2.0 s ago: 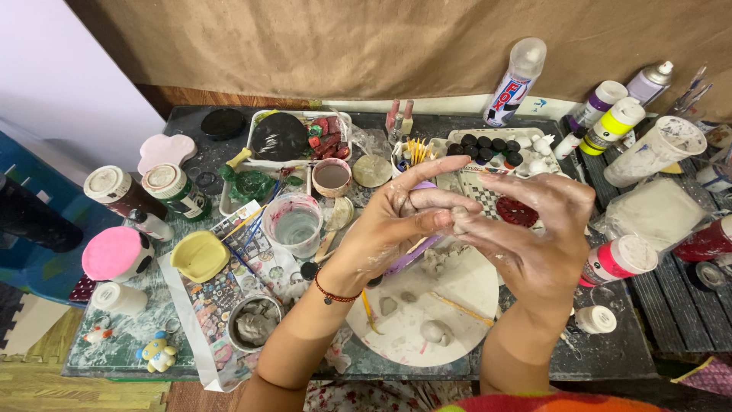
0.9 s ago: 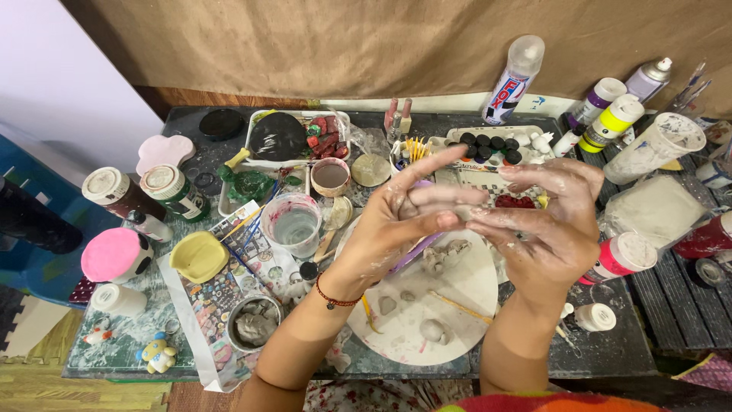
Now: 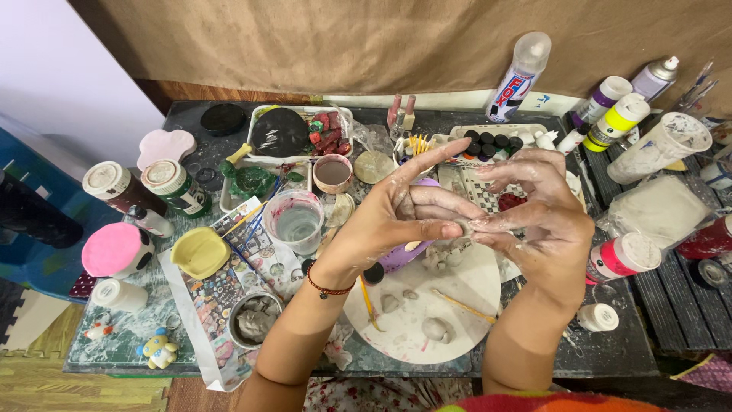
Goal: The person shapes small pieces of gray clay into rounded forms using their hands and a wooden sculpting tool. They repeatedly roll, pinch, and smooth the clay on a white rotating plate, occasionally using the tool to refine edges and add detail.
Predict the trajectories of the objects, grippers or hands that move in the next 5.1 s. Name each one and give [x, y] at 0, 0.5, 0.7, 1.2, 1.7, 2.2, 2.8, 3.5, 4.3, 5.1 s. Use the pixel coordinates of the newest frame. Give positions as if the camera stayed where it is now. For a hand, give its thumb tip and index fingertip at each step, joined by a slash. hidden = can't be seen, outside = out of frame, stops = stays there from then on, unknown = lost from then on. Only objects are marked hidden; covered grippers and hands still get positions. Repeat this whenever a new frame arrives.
small gray clay piece: [465, 227] [465, 212] [465, 213] [473, 216] [473, 223] [472, 212] [469, 205] [471, 207] [472, 214] [464, 213]
left hand: [455, 231]/[465, 142] [456, 221]/[428, 116] [459, 225]/[432, 116] [461, 228]/[444, 121] [464, 234]/[477, 157] [460, 220]/[453, 142] [462, 219]/[441, 138] [461, 220]/[450, 140] [460, 217]/[469, 152] [458, 220]/[471, 158]
right hand: [468, 242]/[483, 221] [466, 228]/[486, 201] [471, 223]/[488, 206] [473, 221]/[487, 200] [469, 235]/[486, 207] [471, 227]/[492, 200] [518, 252]/[484, 203] [478, 231]/[490, 207] [474, 219]/[485, 198] [465, 227]/[478, 196]

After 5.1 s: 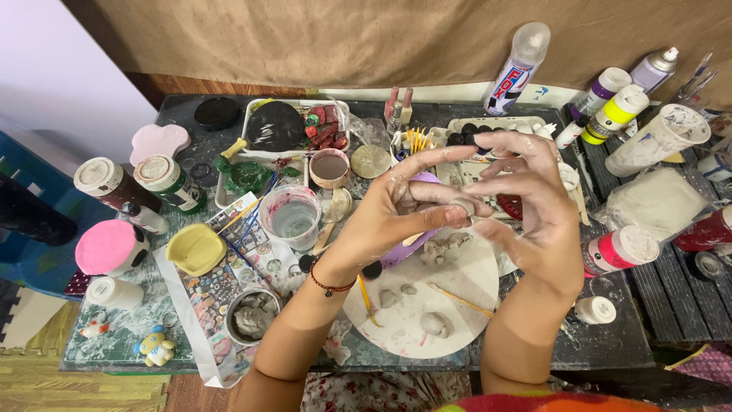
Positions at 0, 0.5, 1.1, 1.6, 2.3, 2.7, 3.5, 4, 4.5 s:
left hand: [456, 216]/[469, 152] [463, 227]/[474, 157] [455, 221]/[468, 163] [452, 215]/[467, 150] [453, 210]/[459, 134] [453, 212]/[462, 140] [443, 191]/[449, 135] [453, 209]/[454, 143] [456, 220]/[457, 143]
right hand: [464, 223]/[477, 191] [451, 227]/[473, 197] [446, 226]/[461, 196] [453, 232]/[469, 195] [463, 206]/[468, 188] [460, 216]/[473, 193] [468, 214]/[481, 184] [446, 213]/[465, 182] [445, 220]/[459, 188]

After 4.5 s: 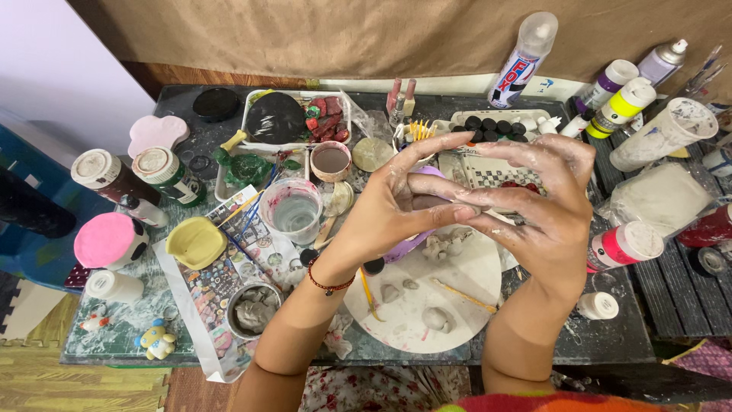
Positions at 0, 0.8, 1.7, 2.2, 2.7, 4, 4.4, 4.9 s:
left hand: [464, 217]/[466, 138] [448, 207]/[456, 141] [458, 223]/[463, 134] [454, 204]/[480, 195] [453, 210]/[475, 187] [457, 209]/[464, 186] [458, 212]/[461, 189] [461, 230]/[464, 197]
right hand: [452, 217]/[467, 185] [456, 222]/[464, 190] [458, 225]/[468, 191] [461, 220]/[472, 185] [449, 217]/[471, 179] [464, 207]/[496, 184] [470, 211]/[501, 187] [471, 221]/[500, 192]

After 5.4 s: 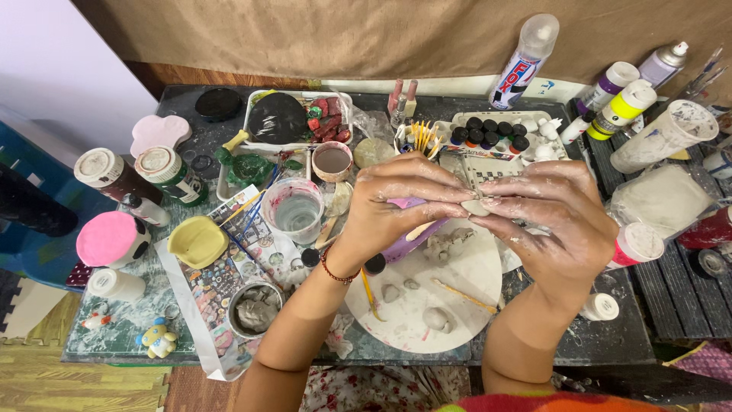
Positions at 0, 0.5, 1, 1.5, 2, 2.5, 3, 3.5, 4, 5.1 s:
small gray clay piece: [476, 207] [471, 219] [492, 206] [486, 267] [442, 327] [435, 322] [433, 325] [434, 337] [436, 342] [447, 336]
left hand: [454, 214]/[460, 194] [451, 225]/[459, 205] [482, 220]/[483, 195] [478, 277]/[488, 256] [443, 344]/[443, 317] [431, 341]/[433, 317] [425, 338]/[430, 317] [426, 353]/[433, 328] [430, 344]/[441, 336] [437, 340]/[450, 336]
right hand: [468, 219]/[498, 194] [472, 241]/[491, 208] [475, 218]/[499, 186] [487, 308]/[501, 285] [448, 354]/[459, 325] [437, 334]/[442, 322] [441, 332]/[443, 324] [440, 360]/[449, 337] [436, 354]/[444, 334] [439, 347]/[449, 315]

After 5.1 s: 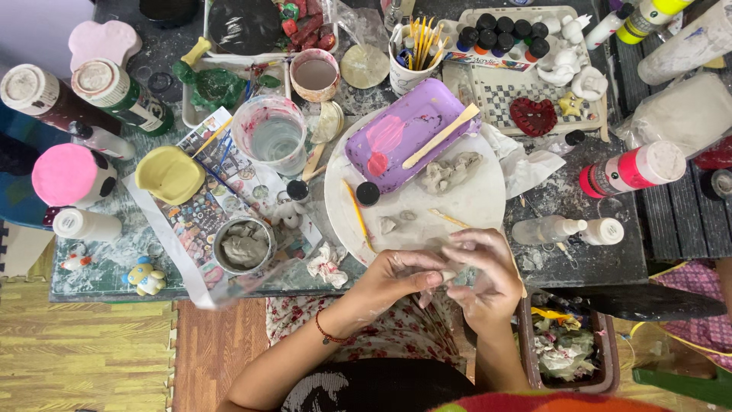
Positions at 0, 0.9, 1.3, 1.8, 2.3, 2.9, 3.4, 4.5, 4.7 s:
small gray clay piece: [446, 275] [447, 274] [444, 278] [445, 273] [449, 283] [440, 283] [446, 288] [448, 271] [430, 254]
left hand: [434, 279]/[448, 273] [430, 272]/[452, 267] [439, 287]/[449, 275] [429, 274]/[449, 264] [436, 286]/[453, 281] [437, 292]/[449, 288] [437, 290]/[449, 288] [441, 283]/[448, 256] [427, 274]/[429, 240]
right hand: [438, 289]/[449, 254] [426, 281]/[441, 260] [440, 292]/[452, 273] [441, 290]/[452, 270] [431, 288]/[444, 269] [426, 290]/[443, 260] [436, 301]/[450, 282] [446, 278]/[449, 259] [455, 256]/[464, 232]

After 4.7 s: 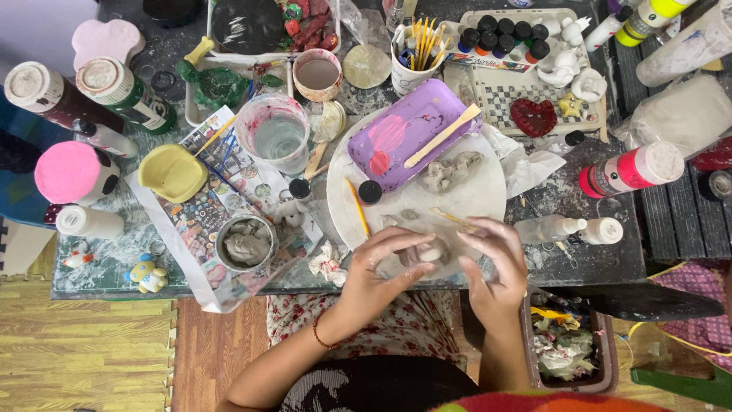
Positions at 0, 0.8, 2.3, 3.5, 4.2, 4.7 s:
small gray clay piece: [430, 254] [424, 250] [423, 265] [423, 269] [396, 244] [410, 258]
larger rounded gray clay piece: [439, 246] [445, 255] [443, 272] [442, 269] [427, 254] [432, 252]
thin wooden sculpting tool: [455, 220] [455, 220] [455, 220] [455, 220] [455, 220] [471, 217]
left hand: [427, 274]/[429, 240] [422, 269]/[421, 238] [423, 285]/[425, 254] [421, 286]/[425, 257] [389, 246]/[404, 231] [398, 250]/[425, 250]
right hand: [454, 256]/[464, 232] [438, 269]/[451, 245] [430, 287]/[445, 257] [427, 276]/[439, 255] [417, 278]/[434, 240] [461, 231]/[467, 217]

